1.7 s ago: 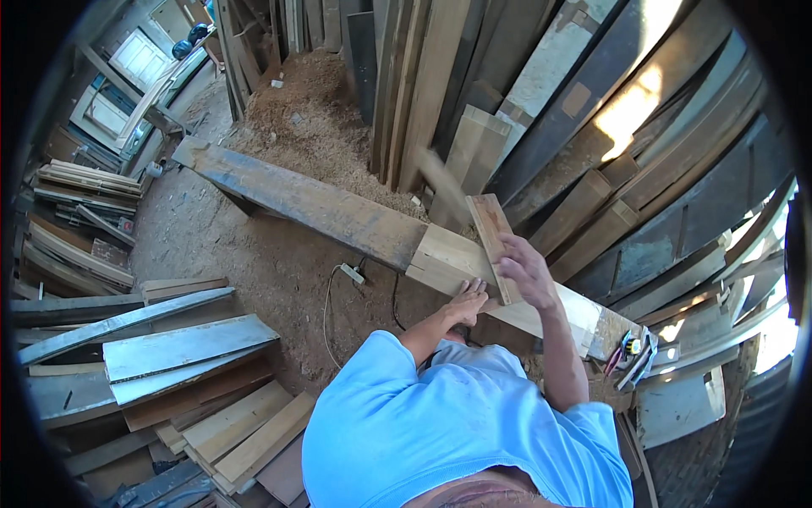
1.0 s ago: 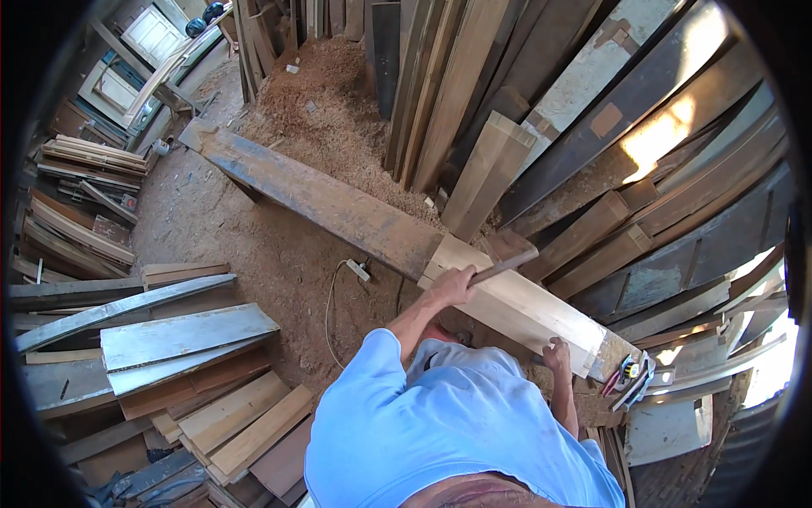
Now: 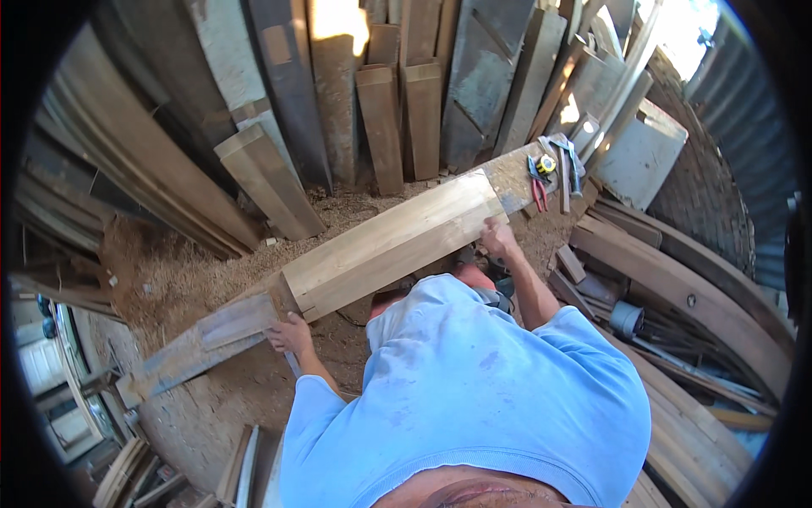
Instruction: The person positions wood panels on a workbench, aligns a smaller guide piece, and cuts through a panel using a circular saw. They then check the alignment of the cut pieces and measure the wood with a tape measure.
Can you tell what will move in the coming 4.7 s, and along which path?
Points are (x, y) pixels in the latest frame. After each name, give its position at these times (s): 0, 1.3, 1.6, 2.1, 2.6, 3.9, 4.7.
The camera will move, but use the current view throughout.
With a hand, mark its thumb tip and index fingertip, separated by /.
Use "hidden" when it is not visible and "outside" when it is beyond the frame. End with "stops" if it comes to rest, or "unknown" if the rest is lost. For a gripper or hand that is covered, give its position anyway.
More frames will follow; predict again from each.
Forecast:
wide light wood panel: (393, 244) (408, 228) (400, 225) (439, 198) (465, 122) (275, 204) (264, 297)
left hand: (296, 313)/(270, 317) (386, 256)/(401, 222) (384, 242)/(401, 213) (403, 217)/(421, 190) (416, 204)/(415, 177) (204, 248)/(200, 203) (203, 300)/(208, 260)
right hand: (486, 229)/(490, 221) (515, 210)/(506, 214) (494, 231)/(489, 233) (503, 198)/(488, 197) (553, 111)/(523, 76) (382, 177)/(378, 175) (402, 226)/(405, 224)

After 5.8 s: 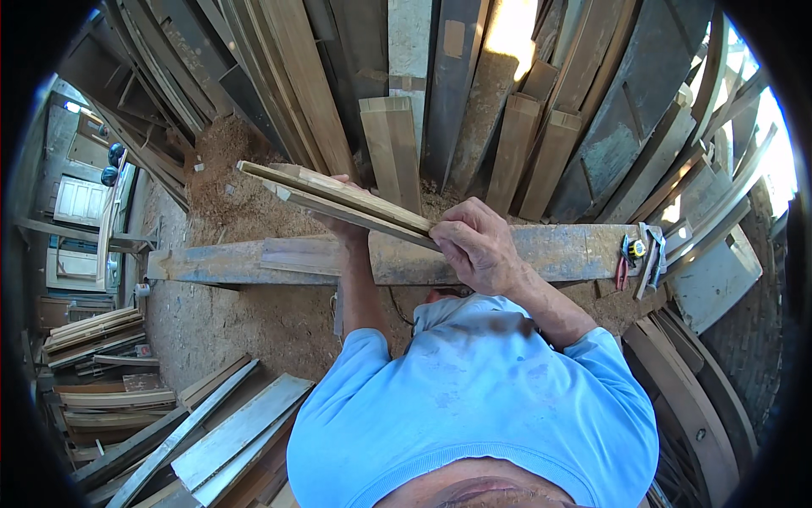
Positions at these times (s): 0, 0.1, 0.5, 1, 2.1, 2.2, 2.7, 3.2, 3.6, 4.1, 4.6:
wide light wood panel: (362, 207) (352, 210) (374, 231) (360, 253) (465, 279) (474, 281) (475, 278) (476, 269) stops
left hand: (311, 201)/(334, 179) (304, 204)/(323, 183) (309, 206)/(329, 186) (298, 226)/(320, 195) (396, 294)/(409, 278) (405, 296)/(416, 282) (396, 301)/(410, 288) (408, 293)/(425, 296) (410, 287)/(426, 299) (465, 288)/(442, 260) (471, 289)/(445, 264)
right hand: (438, 241)/(439, 235) (435, 239)/(439, 233) (513, 196)/(515, 209) (506, 271)/(502, 284) (584, 271)/(583, 288) (591, 271)/(592, 287) (581, 258)/(588, 270) (568, 254)/(581, 261) (571, 255)/(575, 259) (616, 263)/(631, 261) (619, 250)/(632, 249)

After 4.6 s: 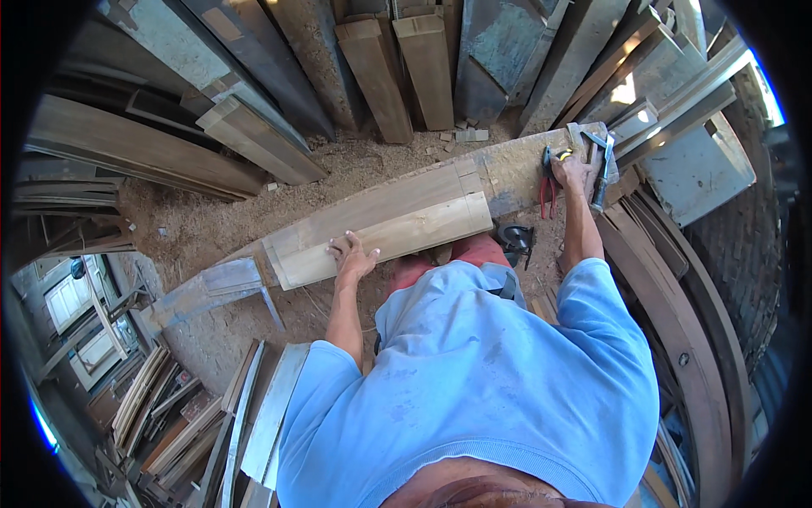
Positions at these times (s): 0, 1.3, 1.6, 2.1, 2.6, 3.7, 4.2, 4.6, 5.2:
yellow tape measure: (565, 156) (386, 264) (436, 225) (496, 201) (502, 194) (495, 188) (493, 179) (492, 181) (499, 214)
left hand: (376, 255)/(344, 236) (340, 265)/(343, 261) (287, 265)/(288, 266) (281, 263)/(280, 264) (277, 270)/(276, 270) (274, 266)/(273, 266) (271, 263)/(271, 263) (270, 263)/(270, 263) (368, 269)/(357, 234)
right hand: (548, 156)/(569, 149) (392, 272)/(384, 251) (436, 234)/(423, 215) (495, 213)/(484, 190) (505, 205)/(492, 183) (499, 199)/(486, 178) (496, 190)/(484, 169) (494, 192)/(480, 173) (494, 220)/(496, 207)

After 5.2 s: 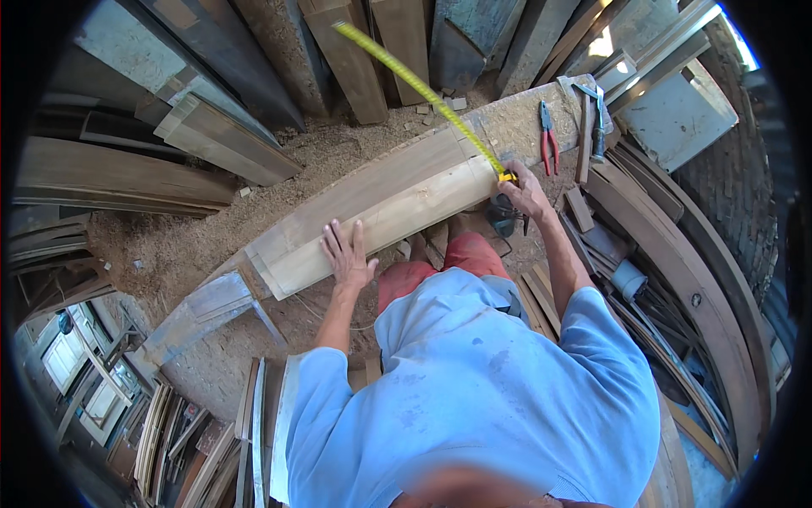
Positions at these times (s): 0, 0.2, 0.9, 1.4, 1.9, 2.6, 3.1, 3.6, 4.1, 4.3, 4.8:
wide light wood panel: (373, 210) (370, 207) (357, 194) (368, 204) (376, 209) (378, 212) (371, 207) stops
yellow tape measure: (507, 178) (504, 177) (506, 169) (499, 164) (504, 176) (508, 181) (509, 175) (394, 247) (436, 189) (441, 189) (510, 152)
left hand: (367, 255)/(352, 218) (356, 245)/(362, 210) (340, 222)/(330, 200) (357, 212)/(344, 191) (379, 196)/(357, 179) (359, 261)/(364, 221) (370, 250)/(364, 213) (387, 244)/(388, 242) (278, 265)/(278, 266) (282, 259)/(280, 263) (273, 268)/(273, 272)
right hand: (502, 185)/(502, 171) (500, 183)/(500, 171) (505, 156)/(504, 133) (487, 170)/(489, 155) (492, 179)/(498, 175) (495, 181)/(502, 178) (488, 177)/(508, 158) (392, 257)/(379, 220) (437, 203)/(421, 186) (440, 201)/(428, 180) (512, 162)/(500, 143)

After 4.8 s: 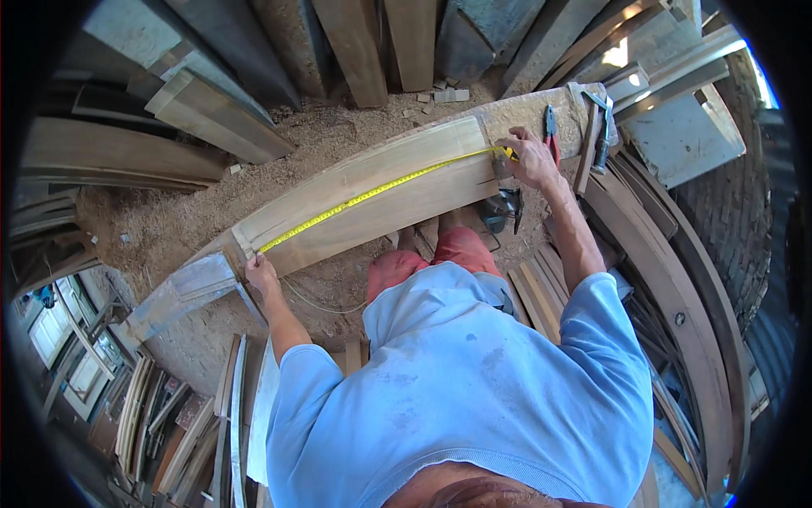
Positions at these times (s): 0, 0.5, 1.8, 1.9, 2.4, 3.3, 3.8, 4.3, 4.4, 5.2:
wooden saw guide with crosspiece: (203, 279) (203, 279) (203, 279) (203, 279) (203, 279) (203, 279) (203, 279) (208, 269) (205, 270) (248, 181)
yellow tape measure: (509, 152) (507, 153) (503, 152) (500, 151) (482, 180) (542, 140) stops
left hand: (260, 250)/(259, 254) (261, 248)/(260, 252) (252, 245)/(251, 247) (250, 247)/(249, 249) (243, 243)/(243, 251) (347, 198)/(302, 201) (334, 214)/(301, 195) (259, 262)/(228, 267) (256, 265)/(224, 269) (308, 225)/(278, 199)
right hand: (510, 162)/(499, 142) (509, 161)/(498, 142) (505, 163)/(495, 140) (504, 162)/(493, 140) (484, 190)/(472, 170) (507, 160)/(517, 135) (474, 186)/(479, 174) (476, 228)/(482, 229) (472, 225)/(480, 224) (417, 197)/(439, 161)

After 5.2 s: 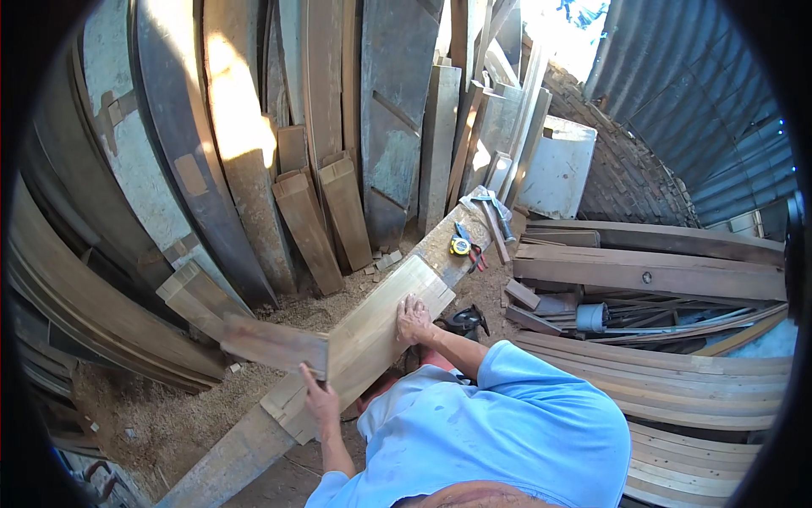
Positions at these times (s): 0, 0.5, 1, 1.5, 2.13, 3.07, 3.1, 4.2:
wooden saw guide with crosspiece: (275, 345) (312, 328) (311, 330) (312, 331) (315, 332) (356, 326) (362, 324) (377, 301)
left hand: (328, 384)/(298, 366) (363, 376)/(331, 352) (364, 375)/(332, 353) (364, 374)/(331, 353) (360, 373)/(328, 352) (388, 380)/(375, 347) (392, 381)/(382, 349) (386, 382)/(383, 348)
right hand: (403, 334)/(405, 302) (402, 326)/(403, 302) (405, 328)/(405, 302) (403, 324)/(404, 302) (413, 361)/(413, 335) (399, 356)/(401, 363) (399, 356)/(402, 364) (407, 346)/(405, 353)

